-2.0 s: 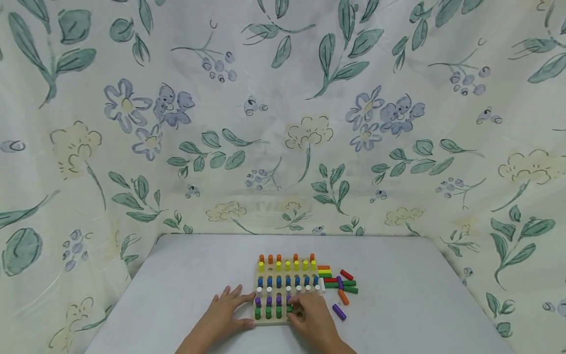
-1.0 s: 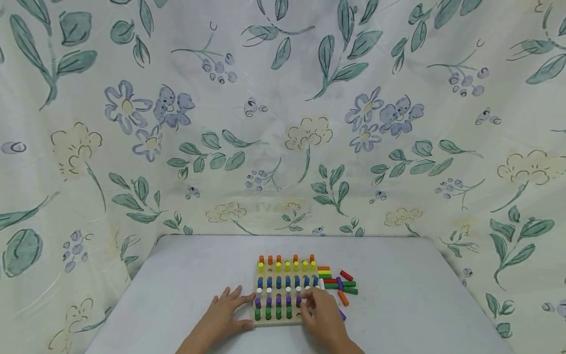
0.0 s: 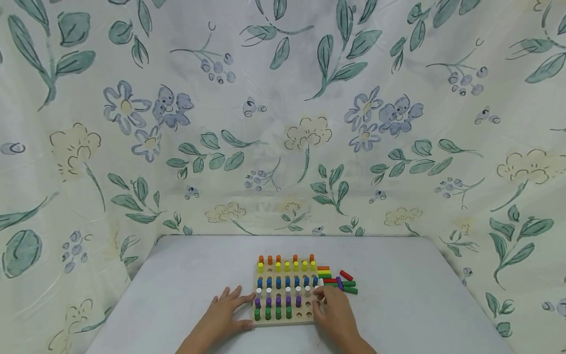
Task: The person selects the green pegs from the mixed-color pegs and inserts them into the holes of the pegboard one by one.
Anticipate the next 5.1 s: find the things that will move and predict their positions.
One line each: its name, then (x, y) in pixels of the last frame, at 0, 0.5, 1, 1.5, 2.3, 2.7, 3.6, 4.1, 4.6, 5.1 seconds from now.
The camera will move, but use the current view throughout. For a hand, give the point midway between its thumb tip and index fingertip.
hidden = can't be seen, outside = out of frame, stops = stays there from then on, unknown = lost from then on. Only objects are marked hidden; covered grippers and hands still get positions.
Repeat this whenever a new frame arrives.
right hand: (298, 296) (303, 294) (306, 293) (312, 290) (314, 284) stops

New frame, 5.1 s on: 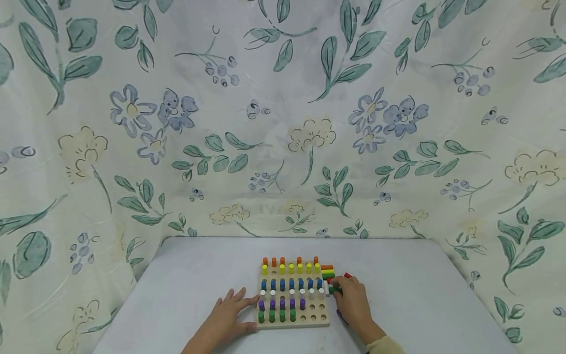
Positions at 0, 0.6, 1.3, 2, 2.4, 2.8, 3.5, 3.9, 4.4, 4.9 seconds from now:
green wooden peg: (334, 288) (334, 287) (335, 286) (335, 287) (335, 286) (334, 287) (329, 292) (326, 294) (322, 296) (318, 299)
right hand: (317, 286) (317, 284) (316, 285) (317, 285) (316, 284) (315, 286) (311, 290) (308, 291) (304, 293) (299, 297)

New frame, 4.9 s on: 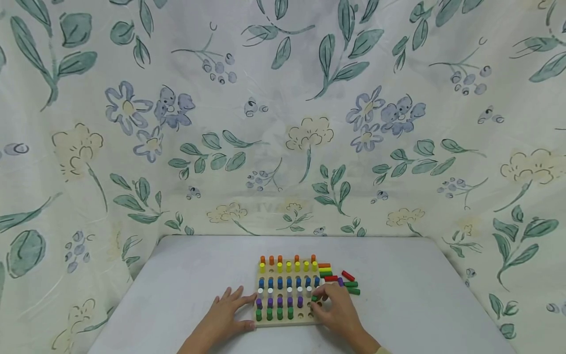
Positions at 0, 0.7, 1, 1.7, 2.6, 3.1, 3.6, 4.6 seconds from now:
green wooden peg: (316, 298) (311, 302) (307, 303) (302, 309) stops
right hand: (297, 296) (292, 299) (289, 302) (286, 307) (284, 307) (289, 300) (295, 297) (305, 294)

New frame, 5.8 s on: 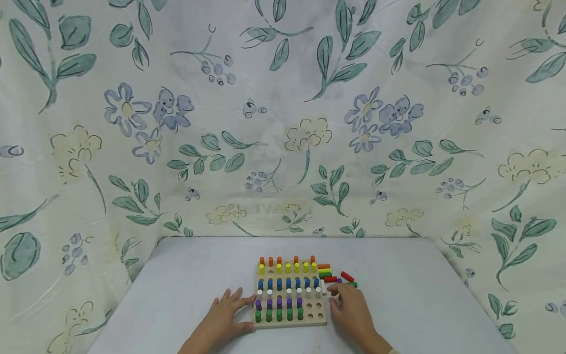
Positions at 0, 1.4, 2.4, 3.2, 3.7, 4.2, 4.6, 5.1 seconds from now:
right hand: (314, 293) (327, 288) stops

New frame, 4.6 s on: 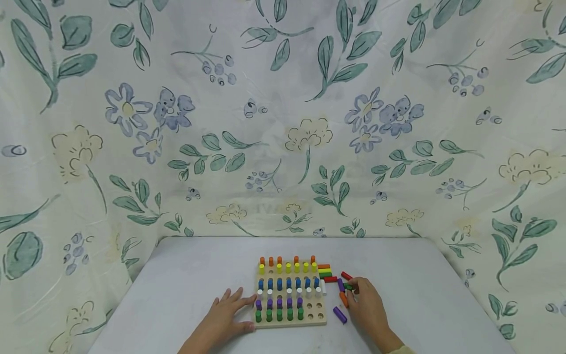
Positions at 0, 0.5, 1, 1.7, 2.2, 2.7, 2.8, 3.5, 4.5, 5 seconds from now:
green wooden peg: (348, 287) (347, 287) (345, 288) (338, 292) (333, 295) (328, 298) (327, 299) (321, 302) (312, 309) (311, 311)
right hand: (333, 286) (330, 287) (325, 288) (321, 291) (315, 294) (311, 297) (310, 298) (303, 301) (294, 308) (294, 309)

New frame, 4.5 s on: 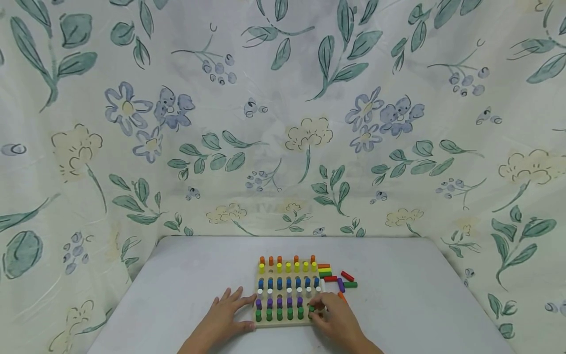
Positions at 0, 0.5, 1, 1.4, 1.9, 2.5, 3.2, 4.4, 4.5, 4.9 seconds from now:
right hand: (294, 308) (294, 309) (301, 301) (307, 297) (313, 295) (322, 289) (329, 285) stops

